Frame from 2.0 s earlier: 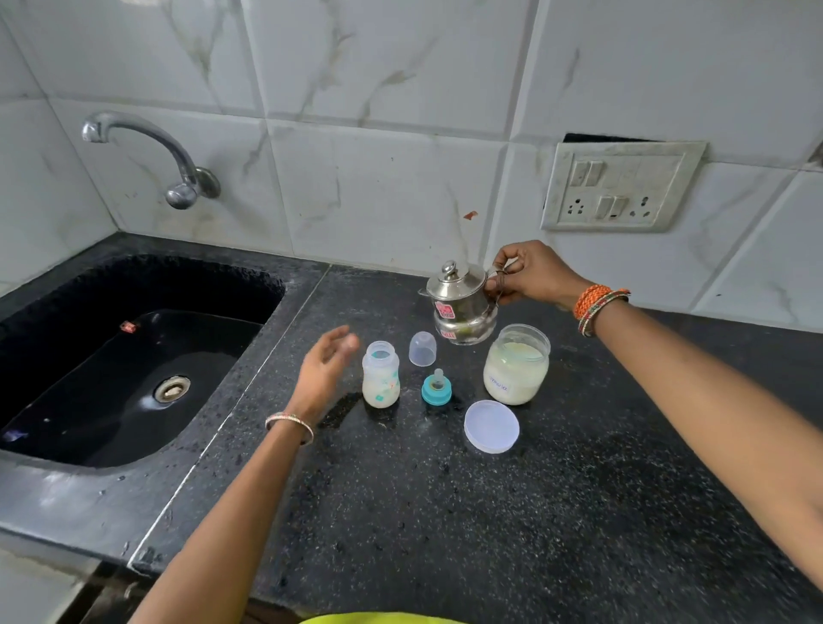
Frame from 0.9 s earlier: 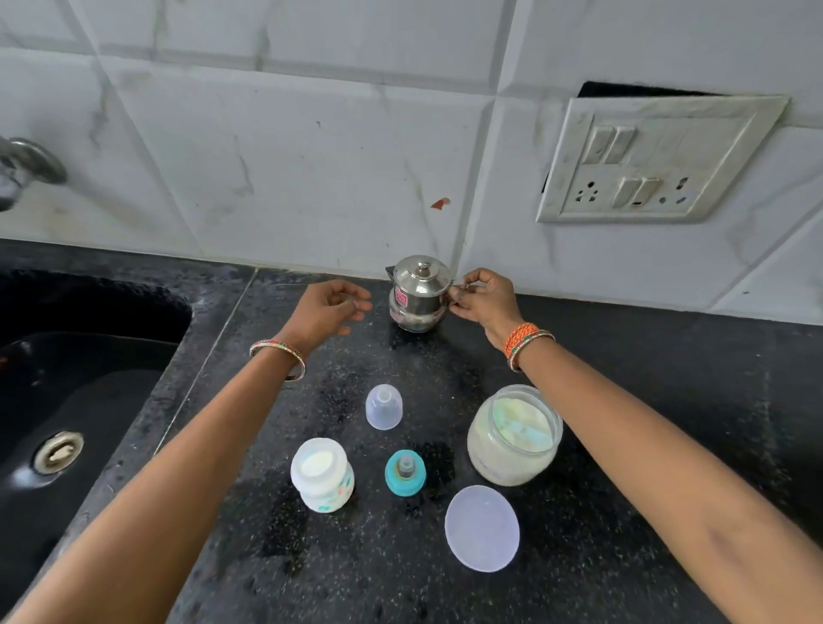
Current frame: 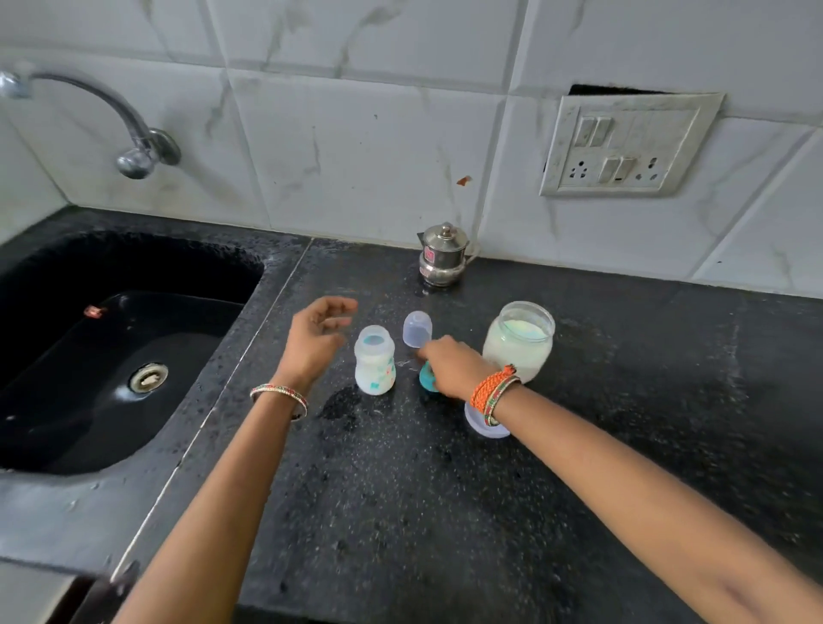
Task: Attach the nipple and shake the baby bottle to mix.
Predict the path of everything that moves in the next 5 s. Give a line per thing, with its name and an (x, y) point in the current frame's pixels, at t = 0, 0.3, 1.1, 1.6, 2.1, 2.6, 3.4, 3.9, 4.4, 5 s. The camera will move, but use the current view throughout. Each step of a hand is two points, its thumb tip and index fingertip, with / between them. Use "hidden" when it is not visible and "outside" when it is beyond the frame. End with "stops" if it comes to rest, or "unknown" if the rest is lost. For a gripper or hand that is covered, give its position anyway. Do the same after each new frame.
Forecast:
printed baby bottle: (374, 362) (375, 361) (372, 372) (371, 373) (374, 372) (373, 377) (362, 383) (365, 349) (373, 311) (390, 324)
nipple with teal ring: (428, 377) (387, 318) (365, 352) (361, 344) (361, 334) (372, 345) (366, 351) (386, 315) (394, 265) (401, 271)
left hand: (341, 340)/(356, 307) (385, 379)/(372, 334) (388, 379)/(371, 341) (386, 382)/(371, 349) (386, 381)/(372, 348) (384, 387)/(377, 352) (372, 393)/(370, 357) (395, 365)/(364, 334) (405, 318)/(374, 286) (416, 324)/(402, 296)
right hand: (434, 376)/(426, 361) (395, 331)/(376, 306) (327, 330)/(380, 337) (361, 359)/(358, 327) (342, 345)/(377, 331) (367, 365)/(356, 339) (354, 368)/(362, 335) (380, 324)/(373, 316) (378, 288)/(378, 271) (412, 285)/(383, 273)

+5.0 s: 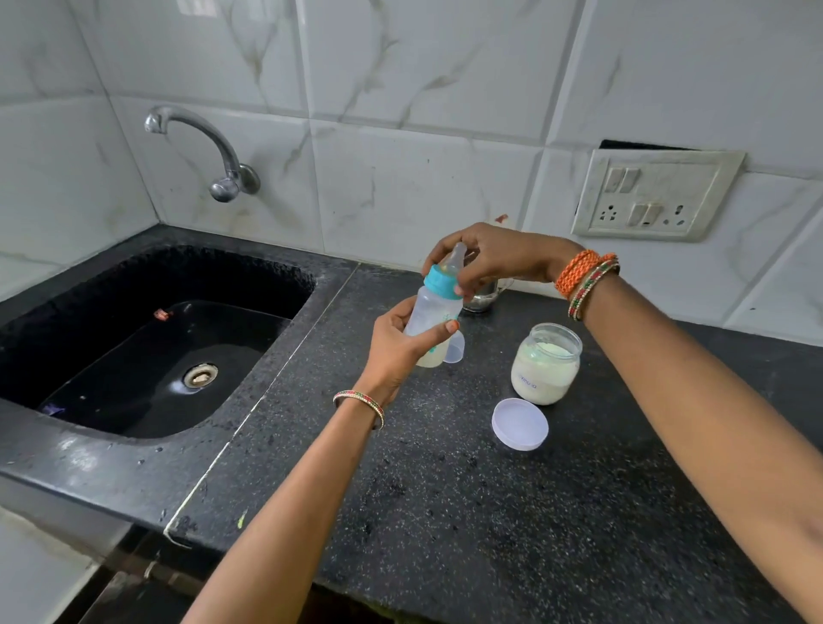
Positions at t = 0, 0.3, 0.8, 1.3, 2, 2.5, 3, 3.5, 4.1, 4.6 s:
printed baby bottle: (432, 323) (439, 314) (450, 307) (450, 306) (412, 311) (410, 315) (416, 337) (405, 351) (423, 333) (438, 353)
nipple with teal ring: (445, 278) (449, 268) (465, 265) (464, 261) (415, 247) (404, 253) (426, 305) (416, 321) (427, 299) (442, 307)
clear bottle cap: (454, 347) (454, 347) (454, 347) (454, 347) (454, 347) (454, 347) (454, 347) (449, 297) (435, 282) (446, 290)
left hand: (455, 323)/(444, 300) (460, 315)/(452, 291) (473, 312)/(466, 286) (475, 308)/(467, 285) (406, 296)/(450, 283) (406, 295)/(447, 294) (439, 336)/(417, 323) (427, 351)/(409, 332) (443, 326)/(427, 318) (451, 338)/(450, 340)
right hand: (454, 289)/(430, 278) (460, 289)/(429, 268) (420, 216)/(481, 259) (419, 232)/(448, 244) (414, 256)/(405, 246) (395, 252)/(376, 271) (439, 302)/(442, 297) (443, 301)/(453, 284) (425, 285)/(428, 270) (418, 275)/(421, 281)

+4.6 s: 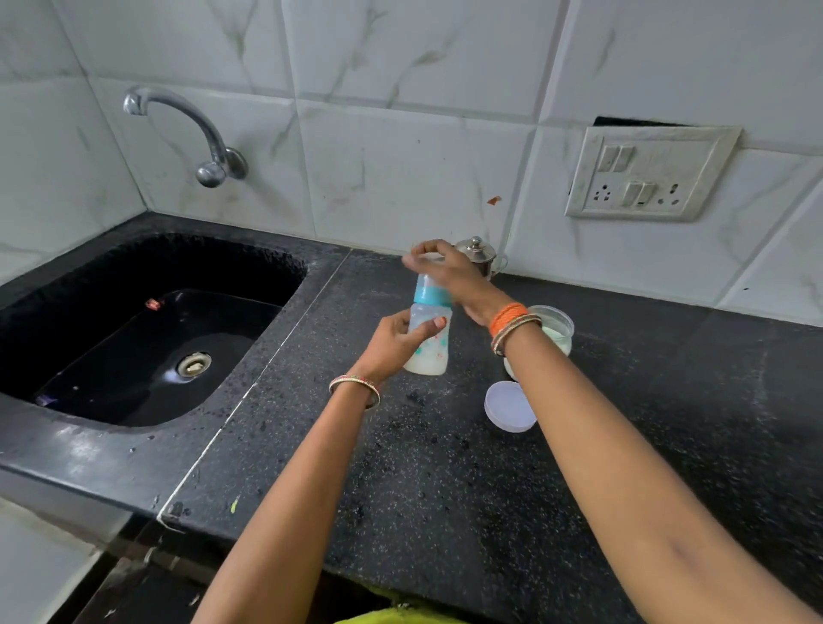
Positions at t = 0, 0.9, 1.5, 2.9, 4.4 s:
printed baby bottle: (428, 337) (460, 298) (488, 242) (491, 246) (470, 223)
nipple with teal ring: (432, 291) (473, 255) (528, 197) (531, 201) (499, 168)
clear bottle cap: (432, 272) (485, 231) (555, 157) (545, 169) (506, 111)
left hand: (441, 321)/(440, 324) (484, 289)/(423, 228) (442, 262)/(466, 284) (413, 260)/(430, 259) (429, 252)/(445, 251)
right hand: (407, 258)/(411, 265) (445, 260)/(469, 219) (494, 198)/(529, 167) (510, 203)/(553, 177) (482, 178)/(511, 132)

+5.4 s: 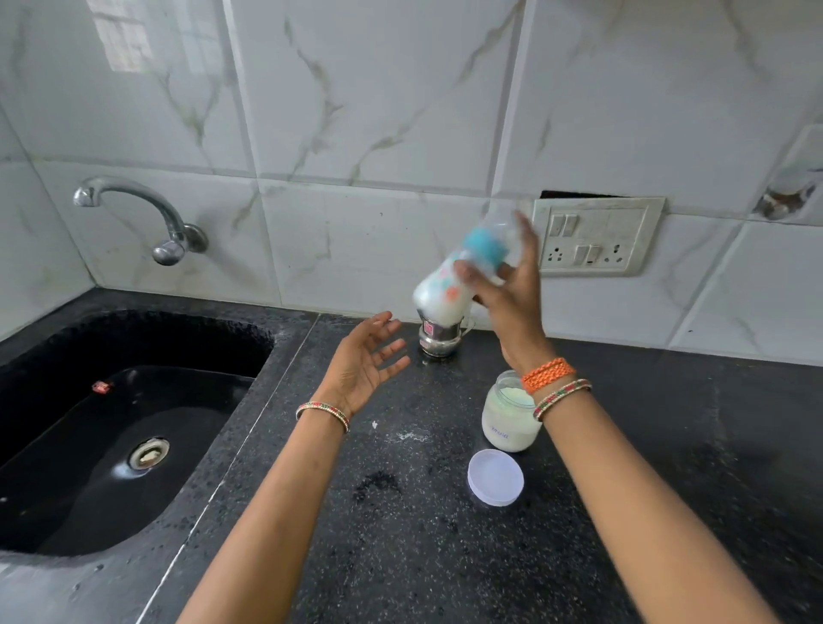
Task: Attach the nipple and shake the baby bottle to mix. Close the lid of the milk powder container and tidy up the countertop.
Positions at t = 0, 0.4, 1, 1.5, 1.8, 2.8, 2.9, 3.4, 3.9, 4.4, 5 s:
printed baby bottle: (449, 289) (434, 356) (426, 339) (449, 347) (456, 342) (422, 393) (415, 400) stops
nipple with teal ring: (485, 247) (440, 306) (441, 289) (460, 302) (471, 295) (423, 356) (418, 369) (412, 377) stops
clear bottle cap: (498, 232) (443, 285) (446, 268) (465, 282) (476, 275) (424, 335) (420, 351) (413, 362) stops
milk powder jar: (512, 413) (512, 413) (512, 413) (512, 413) (512, 413) (512, 413) (512, 413) (512, 413) (512, 413) (512, 413) (491, 415)
round lavender lid: (495, 477) (495, 477) (495, 477) (495, 477) (495, 477) (495, 477) (495, 477) (495, 477) (494, 491) (522, 384) (482, 393)
left hand: (384, 322)/(395, 315) (391, 339)/(403, 334) (399, 337)/(429, 340) (372, 340)/(391, 342) (374, 341)/(391, 342) (381, 365)/(391, 363) (376, 373)/(385, 369) (385, 408)/(398, 406) (447, 429)/(456, 429) (484, 442)/(487, 416) (504, 432)/(470, 393)
right hand: (453, 270)/(503, 218) (430, 336)/(441, 277) (428, 324)/(438, 272) (433, 331)/(462, 273) (444, 324)/(473, 262) (404, 375)/(429, 335) (401, 386)/(426, 346) (457, 456)/(465, 437) (481, 510)/(479, 449) (503, 397)/(527, 386) (485, 416)/(458, 371)

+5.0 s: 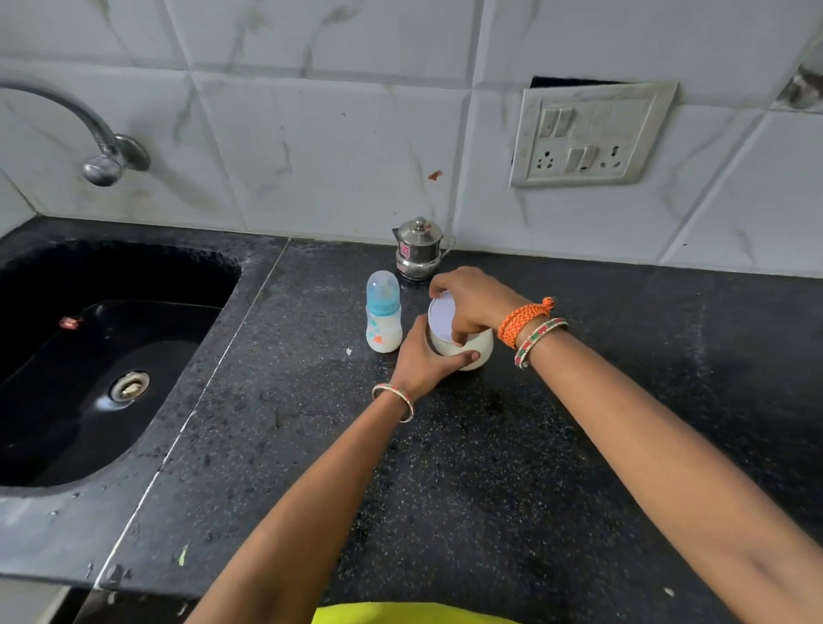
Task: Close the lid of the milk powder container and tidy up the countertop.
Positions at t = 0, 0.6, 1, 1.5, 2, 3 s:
milk powder jar: (460, 338) (470, 335) (473, 336) (471, 337) (463, 331) (485, 241)
round lavender lid: (450, 315) (474, 300) (475, 297) (475, 303) (469, 297) (489, 203)
left hand: (478, 354)/(445, 316) (488, 352)/(456, 307) (488, 351)/(457, 310) (487, 353)/(456, 306) (488, 356)/(453, 313) (461, 249)/(456, 214)
right hand: (459, 338)/(432, 293) (486, 333)/(442, 303) (441, 310)/(474, 292) (457, 321)/(468, 269) (443, 318)/(455, 294) (473, 222)/(500, 199)

